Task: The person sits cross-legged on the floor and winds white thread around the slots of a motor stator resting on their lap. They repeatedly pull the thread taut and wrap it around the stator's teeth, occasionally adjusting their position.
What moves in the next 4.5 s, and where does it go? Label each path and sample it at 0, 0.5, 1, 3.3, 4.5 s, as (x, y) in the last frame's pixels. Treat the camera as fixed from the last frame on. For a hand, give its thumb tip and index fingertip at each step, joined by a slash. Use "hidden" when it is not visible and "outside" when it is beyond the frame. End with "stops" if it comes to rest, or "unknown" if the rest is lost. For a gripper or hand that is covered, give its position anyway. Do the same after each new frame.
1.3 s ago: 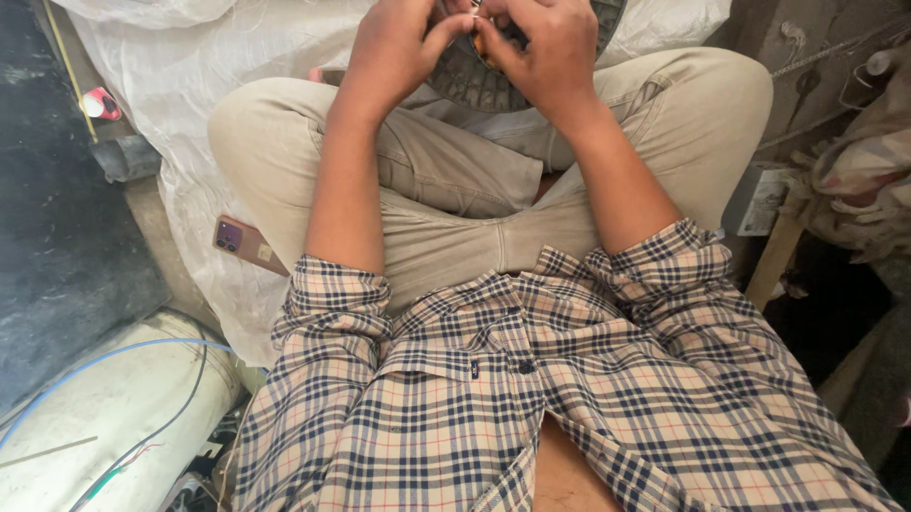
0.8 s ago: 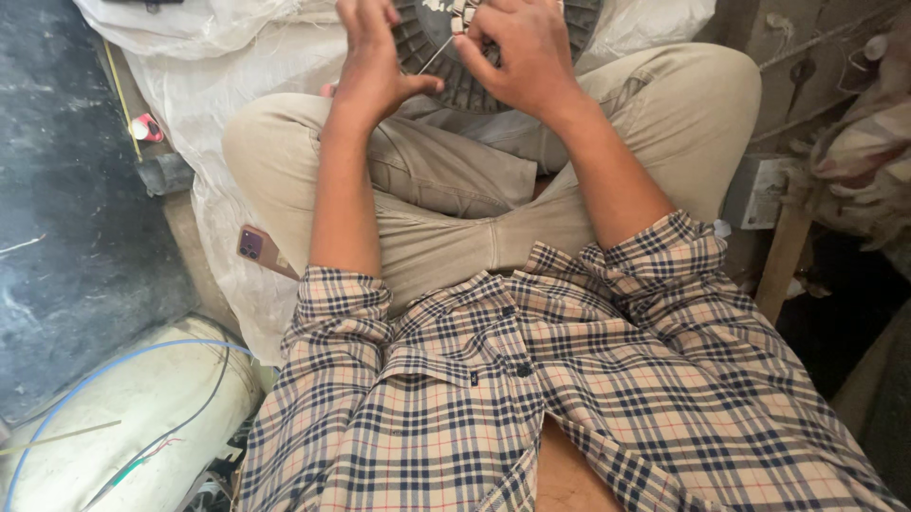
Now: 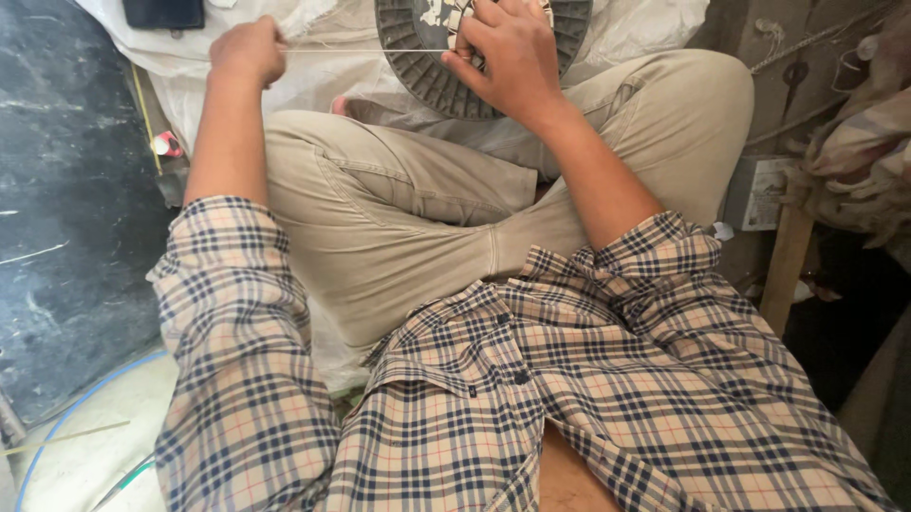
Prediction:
white thread: (363, 51) (390, 45) (434, 34) hidden hidden
right hand: (450, 57)/(478, 54) (450, 47)/(476, 49) outside/(498, 13) (449, 34)/(444, 19) (436, 8)/outside

